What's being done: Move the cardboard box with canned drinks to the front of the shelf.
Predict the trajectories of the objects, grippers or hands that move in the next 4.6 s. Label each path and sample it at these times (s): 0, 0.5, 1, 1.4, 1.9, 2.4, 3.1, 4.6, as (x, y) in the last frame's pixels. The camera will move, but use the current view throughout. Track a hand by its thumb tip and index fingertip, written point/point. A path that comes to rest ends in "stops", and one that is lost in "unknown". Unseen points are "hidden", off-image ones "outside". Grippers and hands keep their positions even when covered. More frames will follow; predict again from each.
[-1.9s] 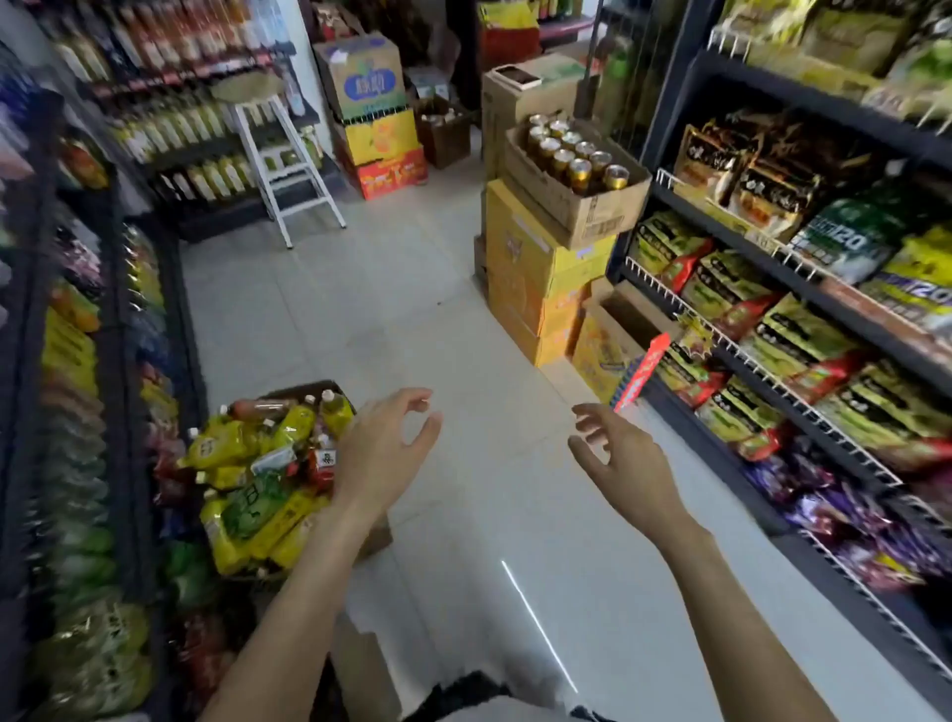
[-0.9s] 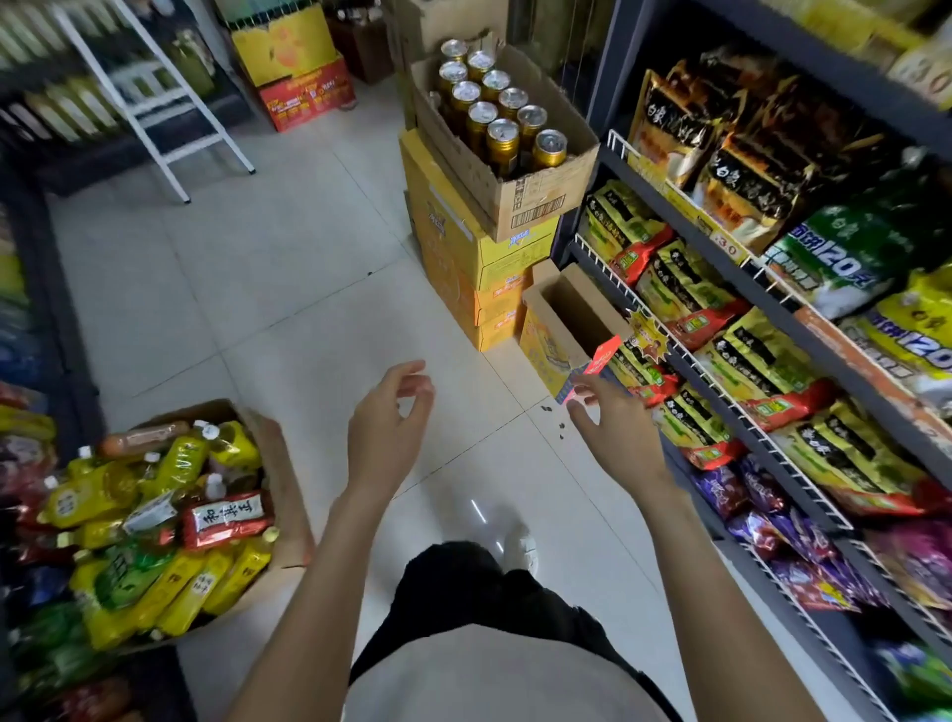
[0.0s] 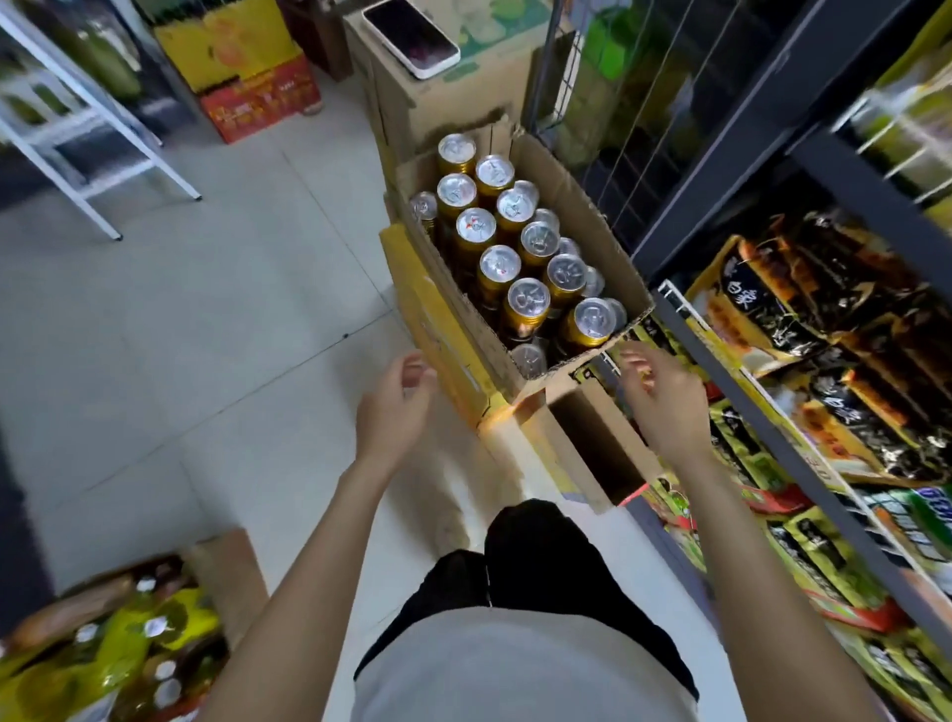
open cardboard box of cans: (521, 260) (515, 262) (514, 275) (518, 281) (519, 278) (497, 308) (280, 305) outside
left hand: (427, 368)/(427, 354) (458, 262)/(430, 257) (459, 270)/(420, 239) (454, 284)/(415, 245) (447, 285)/(419, 241) (404, 299)/(377, 250) (100, 304)/(73, 240) outside
right hand: (629, 365)/(622, 348) (593, 227)/(598, 205) (575, 212)/(583, 186) (570, 217)/(573, 198) (573, 218)/(573, 164) (547, 229)/(542, 175) (307, 230)/(296, 173) outside

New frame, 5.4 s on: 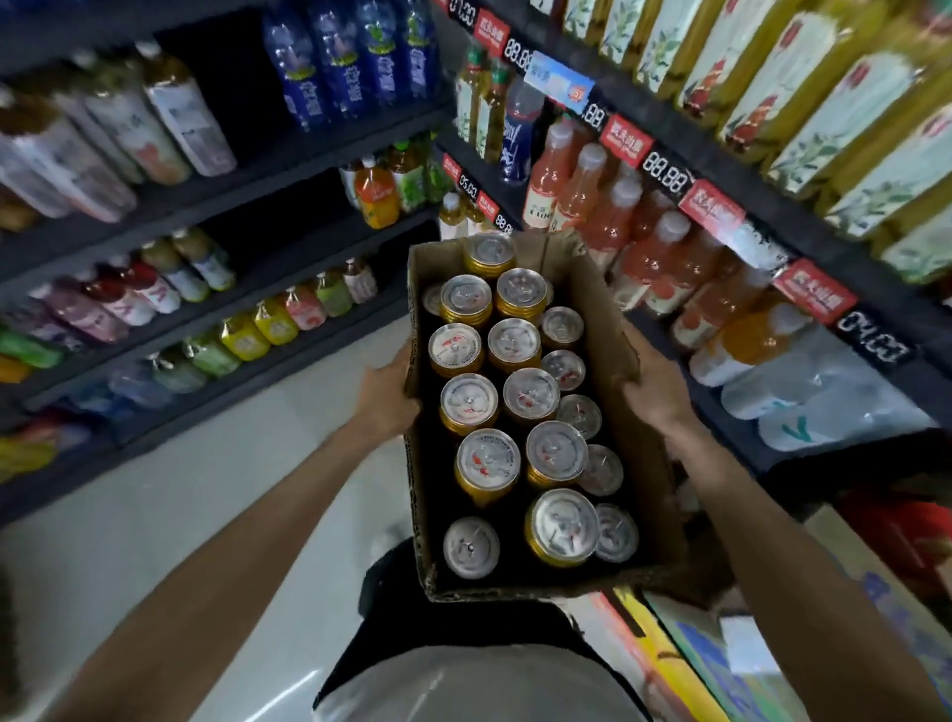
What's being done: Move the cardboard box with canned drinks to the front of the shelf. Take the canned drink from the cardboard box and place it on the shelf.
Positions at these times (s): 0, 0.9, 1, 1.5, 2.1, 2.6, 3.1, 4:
open cardboard box of cans: (533, 417) (562, 399) (560, 395) (534, 372) (531, 373) (540, 379) (556, 388) (552, 395)
gold Red Bull can: (489, 255) (489, 255) (489, 255) (489, 255) (489, 255) (489, 255) (489, 255) (458, 238)
gold Red Bull can: (522, 293) (522, 293) (522, 293) (522, 293) (522, 293) (522, 293) (522, 293) (504, 269)
left hand: (425, 397)/(419, 325) (479, 417)/(444, 370) (479, 414)/(444, 367) (452, 402)/(420, 349) (451, 388)/(415, 348) (461, 405)/(419, 347) (472, 414)/(430, 355) (436, 287)/(462, 233)
right hand: (619, 377)/(622, 313) (614, 340)/(603, 288) (611, 335)/(599, 281) (582, 308)/(571, 261) (581, 308)/(569, 260) (591, 316)/(576, 268) (601, 326)/(585, 273) (512, 305)/(526, 245)

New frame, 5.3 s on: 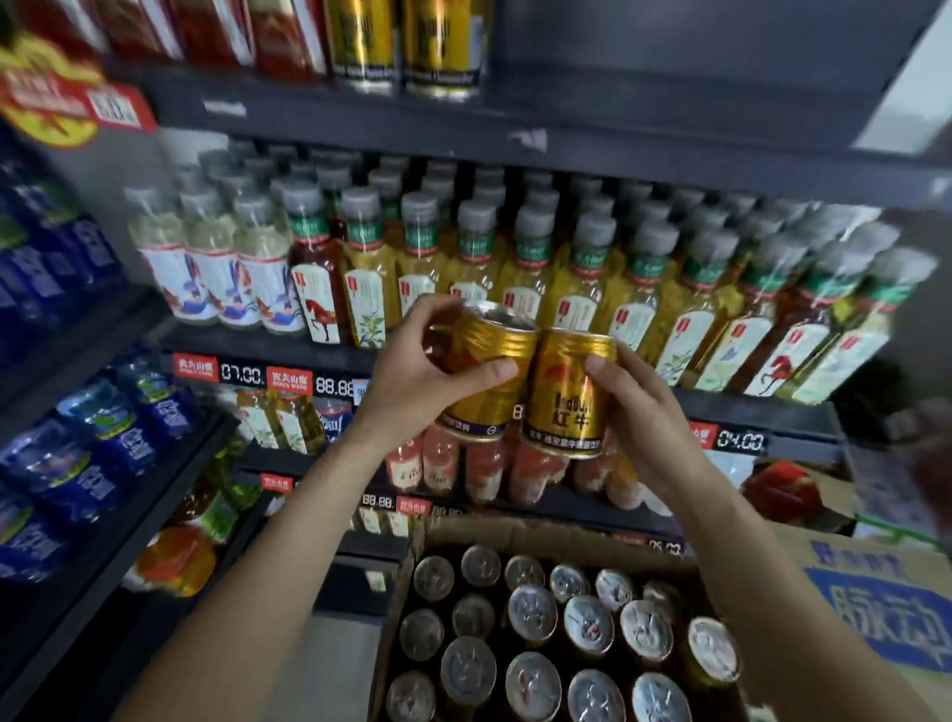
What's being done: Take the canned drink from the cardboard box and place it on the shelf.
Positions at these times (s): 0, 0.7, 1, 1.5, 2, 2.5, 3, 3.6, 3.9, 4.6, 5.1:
gold Red Bull can: (485, 372) outside (588, 47) (580, 49) (558, 42) (549, 39) (524, 35) (513, 22) stops
gold Red Bull can: (570, 393) (737, 6) (692, 45) (661, 39) (622, 32) (607, 30) (578, 28) stops
gold Red Bull can: (531, 615) hidden hidden hidden hidden hidden hidden hidden hidden (539, 615) (531, 593)
gold Red Bull can: (588, 627) hidden hidden hidden hidden hidden hidden hidden hidden (594, 627) (602, 611)
left hand: (519, 374)/(475, 308) outside (649, 9)/outside (619, 54)/outside (588, 35)/outside (558, 62)/outside (549, 33)/outside outside (617, 183)/(614, 183) (538, 625)/(530, 574) (551, 623)/(524, 566)
right hand: (578, 360)/(574, 338) outside (694, 8)/outside (654, 20)/outside (617, 15)/outside (606, 67)/outside (578, 66)/outside (670, 10)/outside (734, 189)/(716, 178) (602, 642)/(577, 594) (593, 647)/(578, 570)

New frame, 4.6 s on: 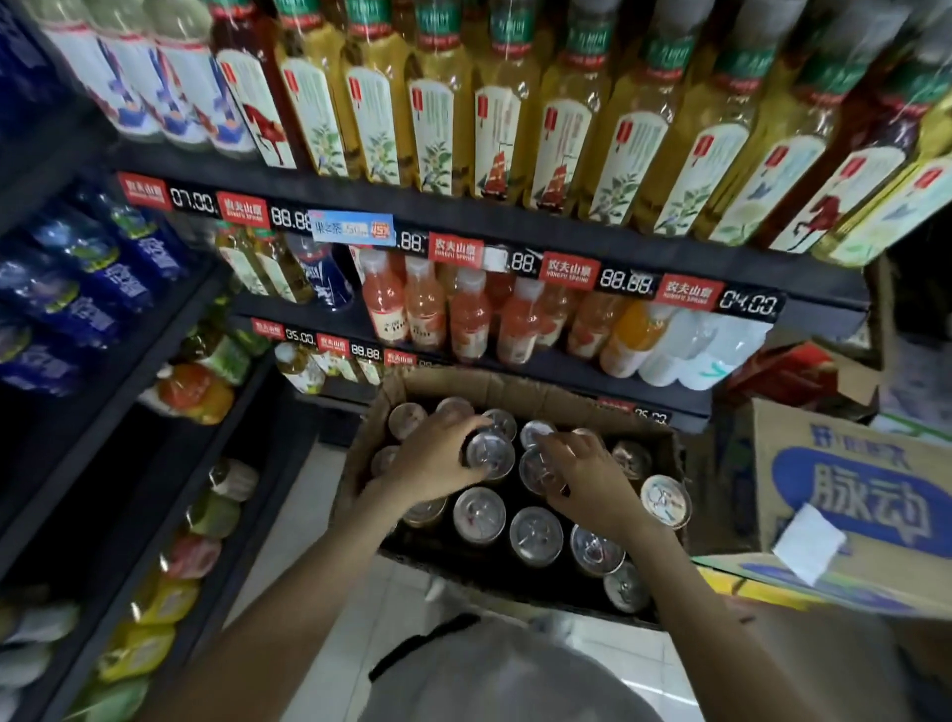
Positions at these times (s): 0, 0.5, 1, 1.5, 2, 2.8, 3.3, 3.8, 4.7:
gold Red Bull can: (489, 456) (482, 436) (496, 292) outside outside outside outside outside outside
gold Red Bull can: (541, 470) (548, 456) (601, 331) outside outside outside outside outside outside
left hand: (491, 465)/(493, 421) (505, 464)/(487, 413) (520, 234)/(502, 214) unknown
right hand: (552, 485)/(538, 443) (542, 488)/(541, 421) (624, 292)/(614, 271) outside outside outside outside outside outside

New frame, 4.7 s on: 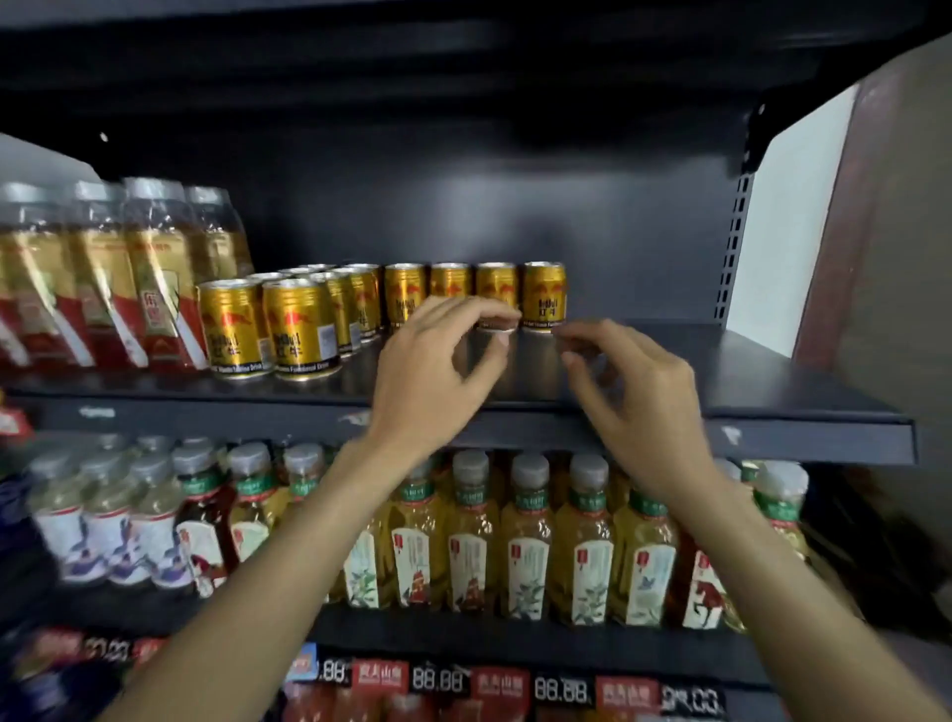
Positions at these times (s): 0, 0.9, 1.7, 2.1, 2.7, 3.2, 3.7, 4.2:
gold Red Bull can: hidden outside outside outside (650, 327) (628, 293) (624, 299) (602, 292)
gold Red Bull can: hidden outside outside outside (739, 349) (697, 307) (682, 302) (649, 293)
left hand: (506, 327)/(518, 312) outside outside outside/(376, 669) (672, 318)/(592, 261) (650, 279)/(595, 263) (623, 325)/(617, 251) (603, 311)/(599, 248)
right hand: (570, 350)/(558, 330) outside outside outside/(540, 667) (717, 326)/(723, 272) (669, 281)/(708, 275) (680, 313)/(677, 265) (639, 300)/(645, 258)

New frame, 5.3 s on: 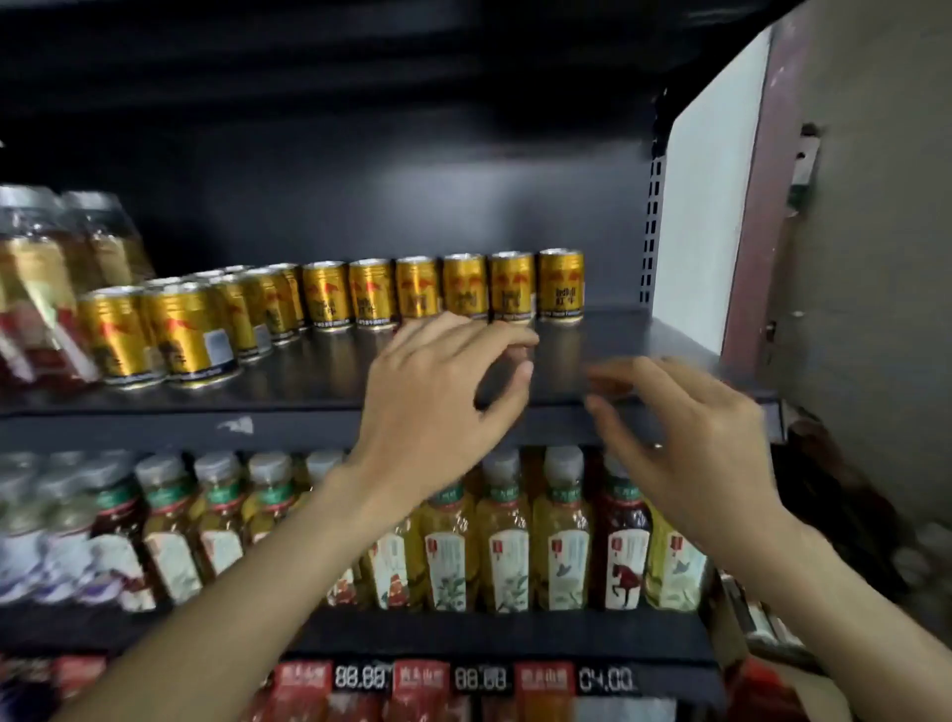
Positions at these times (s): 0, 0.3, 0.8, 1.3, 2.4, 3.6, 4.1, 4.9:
gold Red Bull can: outside outside outside outside (429, 520) (579, 308) (603, 291) (626, 287)
gold Red Bull can: outside outside outside outside (597, 596) (654, 295) (616, 273) (624, 242)
left hand: (528, 357)/(535, 336) (453, 672)/(465, 652) outside outside (462, 523)/(403, 427) (602, 323)/(559, 252) (626, 300)/(585, 243) (632, 316)/(605, 238)
right hand: (596, 391)/(590, 370) outside/(497, 712) outside outside (612, 583)/(587, 470) (631, 320)/(654, 251) (604, 293)/(627, 239) (635, 313)/(630, 252)

